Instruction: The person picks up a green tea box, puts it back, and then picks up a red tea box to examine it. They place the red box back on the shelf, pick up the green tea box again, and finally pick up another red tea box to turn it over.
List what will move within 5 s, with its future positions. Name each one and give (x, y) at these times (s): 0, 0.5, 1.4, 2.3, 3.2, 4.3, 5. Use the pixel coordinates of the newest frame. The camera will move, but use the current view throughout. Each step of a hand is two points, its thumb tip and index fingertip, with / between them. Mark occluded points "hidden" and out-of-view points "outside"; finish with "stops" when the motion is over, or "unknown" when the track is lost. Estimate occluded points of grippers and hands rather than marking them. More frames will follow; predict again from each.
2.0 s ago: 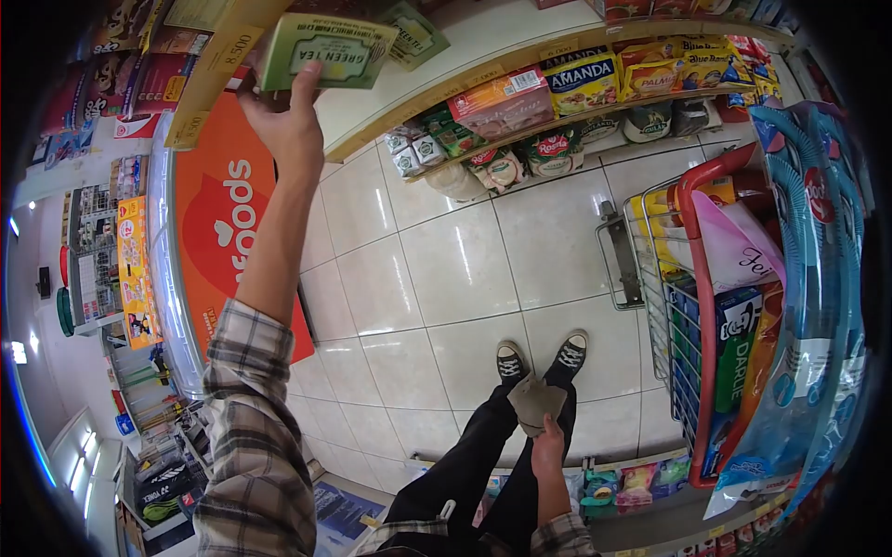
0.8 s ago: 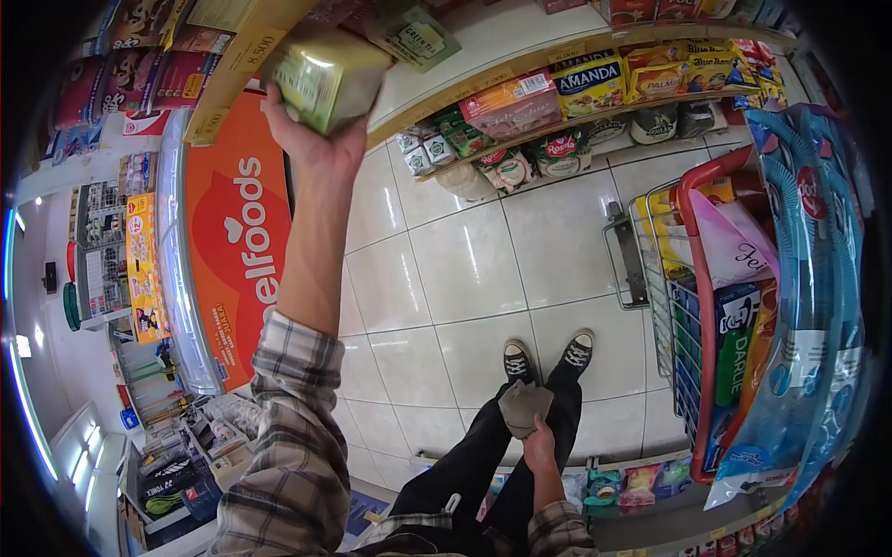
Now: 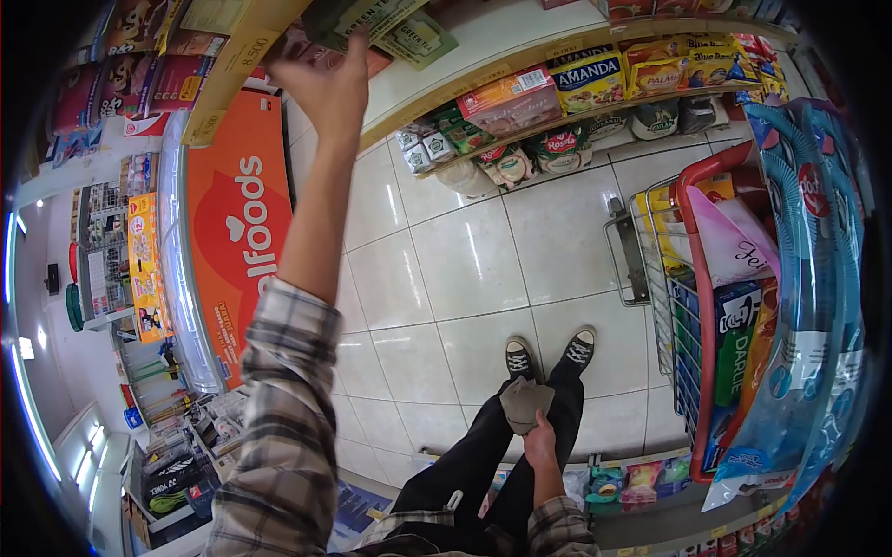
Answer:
grey cloth: (525, 404) (532, 395) (468, 401) (431, 397) (482, 422) (485, 410) (517, 498)
left hand: (372, 34)/(292, 27) (445, 29)/(350, 52) (394, 332)/(376, 305) (355, 361)/(351, 355) (403, 402)/(396, 387) (394, 282)/(373, 263) (364, 22)/(313, 19)
right hand: (540, 410)/(532, 403) (549, 404)/(539, 394) (479, 405)/(474, 397) (440, 401)/(444, 394) (495, 445)/(491, 430) (506, 431)/(500, 414) (535, 514)/(532, 497)

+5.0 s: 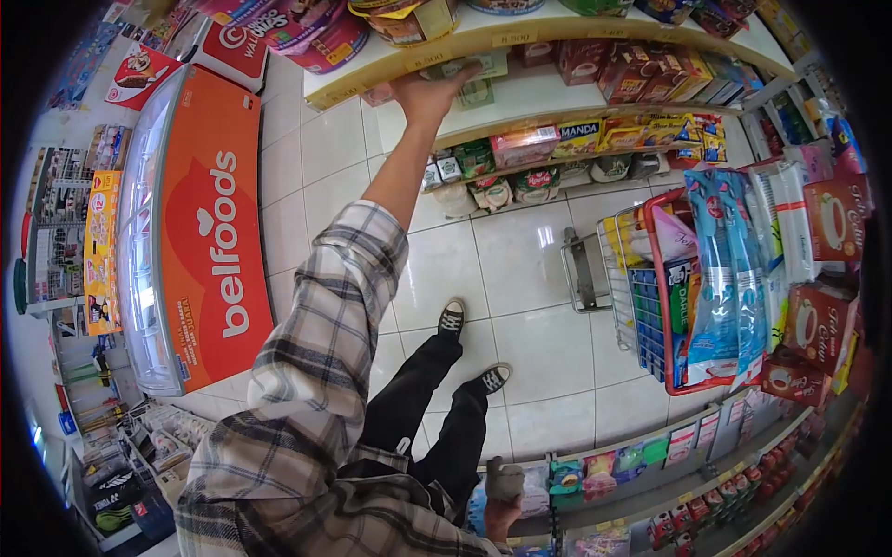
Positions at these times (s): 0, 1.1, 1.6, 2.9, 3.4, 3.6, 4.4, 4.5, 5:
green tea box: (467, 67) (359, 124) (379, 108) (377, 105) (386, 118) (375, 127) (388, 121) stops
green tea box: (475, 95) (475, 95) (475, 95) (480, 82) (451, 79) (451, 79) hidden hidden hidden
grey cloth: (503, 480) (495, 488) (489, 488) (480, 482) (481, 485) (484, 480) (509, 512) (517, 516) (606, 502)
left hand: (474, 69)/(430, 48) (361, 121)/(312, 112) (387, 128)/(347, 97) (476, 110)/(465, 75) (382, 141)/(362, 110) (376, 149)/(356, 110) (394, 165)/(349, 137) (390, 189)/(355, 161) (620, 265)/(615, 210)
right hand: (523, 493)/(517, 478) (509, 494)/(505, 480) (504, 495)/(500, 480) (496, 494)/(493, 478) (496, 494)/(491, 478) (499, 490)/(495, 474) (529, 510)/(531, 493) (536, 517)/(538, 500) (622, 517)/(625, 499)

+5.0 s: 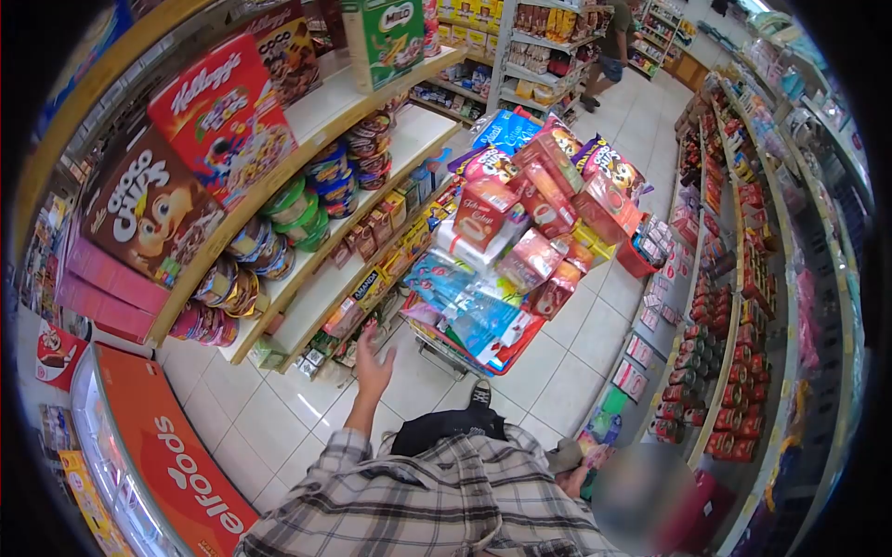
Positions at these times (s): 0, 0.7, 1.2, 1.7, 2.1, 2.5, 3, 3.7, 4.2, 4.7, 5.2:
red Teh Celup tea box: (530, 260) (530, 260) (526, 255) (514, 261) (437, 314) (409, 357) (317, 356) (338, 331) (365, 337) (351, 347) (337, 330)
grey cloth: (564, 457) (588, 414) (595, 417) (589, 407) (599, 354) (414, 289) (318, 353) (360, 348) (360, 293) (344, 304) (372, 340)
left hand: (394, 350)/(374, 331) (579, 299)/(572, 266) (556, 273)/(539, 235) (552, 275)/(530, 244) (409, 299)/(443, 281) (357, 338)/(383, 319) (275, 355)/(296, 338) (335, 333)/(289, 332) (315, 338)/(334, 326) (315, 335)/(326, 332) (293, 323)/(322, 314)
right hand: (587, 453)/(575, 444) (604, 409)/(597, 402) (612, 411)/(604, 403) (605, 402)/(596, 395) (626, 350)/(614, 340) (429, 330)/(417, 304) (345, 374)/(334, 364) (379, 324)/(358, 322) (380, 308)/(369, 309) (360, 325)/(346, 328) (399, 336)/(379, 332)

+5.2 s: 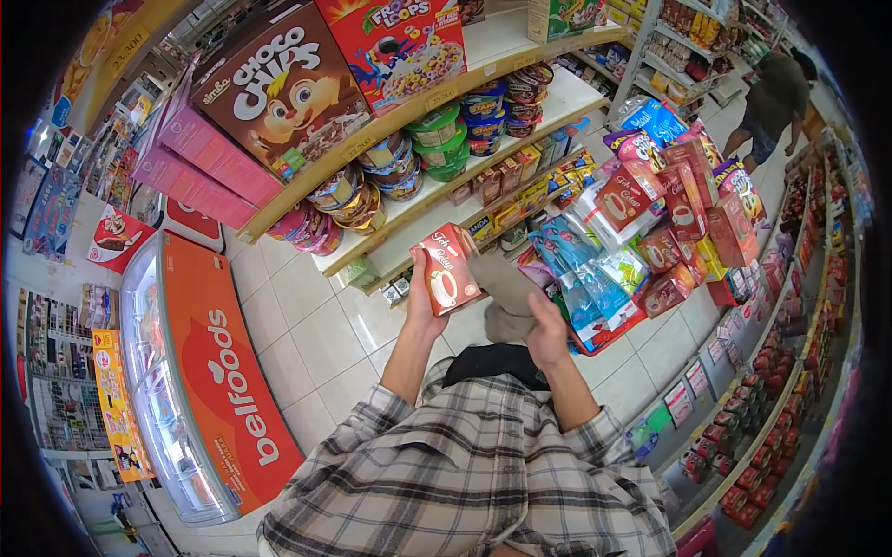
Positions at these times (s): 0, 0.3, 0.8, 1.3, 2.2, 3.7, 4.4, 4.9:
red Teh Celup tea box: (450, 269) (476, 312) (474, 328) (456, 294) (443, 277) (433, 240) (451, 252) (491, 264)
grey cloth: (505, 290) (530, 260) (473, 267) (534, 273) (479, 285) (581, 450) (545, 468) (574, 467)
left hand: (420, 250)/(450, 250) (452, 269)/(477, 278) (457, 284)/(478, 295) (435, 265)/(479, 273) (415, 259)/(449, 250) (430, 243)/(420, 244) (444, 249)/(462, 256) (454, 237)/(516, 248)
right hand: (534, 293)/(513, 283) (551, 259)/(531, 250) (500, 282)/(487, 292) (565, 268)/(544, 254) (502, 300)/(488, 297) (603, 460)/(597, 448) (553, 477)/(547, 468) (586, 471)/(579, 461)

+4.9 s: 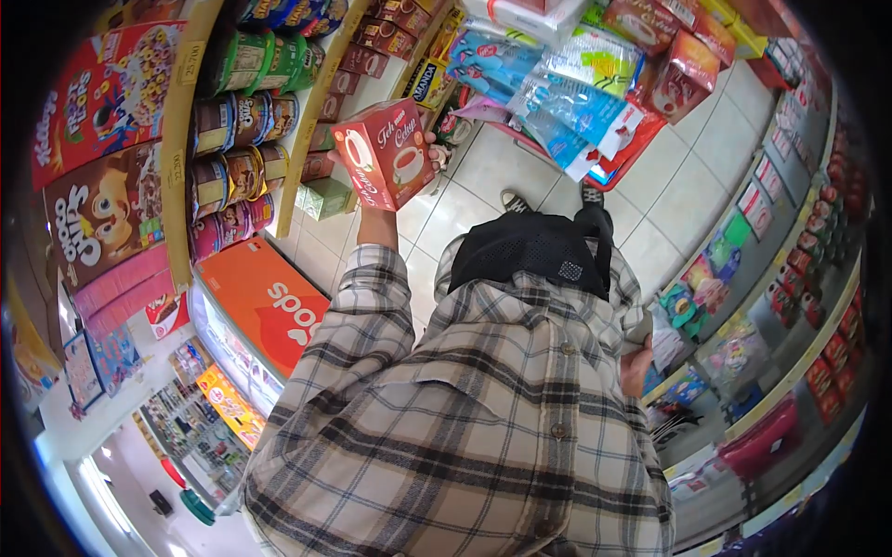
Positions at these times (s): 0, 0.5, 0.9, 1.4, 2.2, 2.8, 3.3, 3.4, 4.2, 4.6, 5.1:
red Teh Celup tea box: (386, 153) (486, 142) (498, 188) (487, 225) (309, 163) (310, 129) (328, 108) (333, 109) (322, 110) stops
grey cloth: (637, 329) (700, 287) (717, 268) (719, 245) (686, 276) (657, 300) (627, 321) (626, 322) (647, 323) (677, 298) (690, 288)
left hand: (318, 157)/(412, 112) (396, 156)/(470, 109) (436, 188)/(472, 140) (441, 199)/(473, 158) (343, 159)/(340, 169) (342, 140)/(330, 139) (349, 123)/(321, 135) (348, 119)/(326, 129) (351, 125)/(323, 147) (444, 37)/(393, 32) unknown
right hand: (651, 333)/(641, 320) (713, 291)/(702, 279) (727, 270)/(715, 263) (728, 248)/(714, 243) (700, 271)/(687, 262) (667, 311)/(659, 303) (635, 329)/(626, 319) (632, 330)/(624, 321) (656, 332)/(649, 318) (686, 304)/(677, 290) (705, 289)/(692, 279)

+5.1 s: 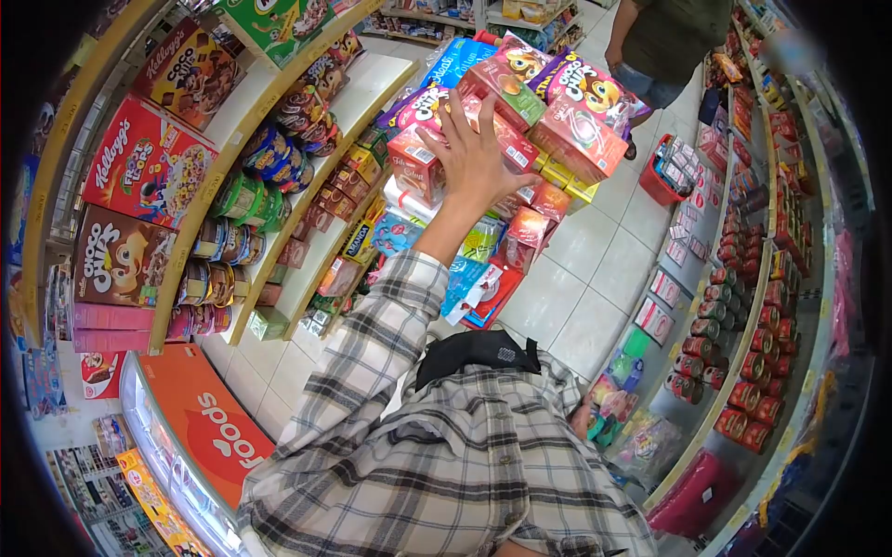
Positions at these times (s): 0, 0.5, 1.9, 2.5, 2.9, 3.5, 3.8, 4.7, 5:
red Teh Celup tea box: (499, 136) (476, 146) (292, 329) (303, 341) (312, 344) (313, 315) (316, 301) (302, 328) (309, 333)
grey cloth: (574, 393) (584, 383) (272, 311) (285, 286) (276, 315) (299, 303) (302, 291) (267, 316) (295, 302)
left hand: (535, 178)/(492, 96) (507, 187)/(461, 105) (279, 344)/(237, 307) (284, 378)/(240, 305) (297, 349)/(242, 298) (289, 311)/(274, 290) (307, 328)/(286, 300) (295, 337)/(277, 317) (273, 319)/(291, 308)
right hand: (588, 392)/(575, 387) (601, 381)/(592, 373) (290, 323)/(283, 328) (292, 290)/(297, 294) (286, 324)/(296, 329) (310, 291)/(306, 292) (310, 289)/(304, 288) (280, 329)/(284, 327) (308, 294)/(300, 295)

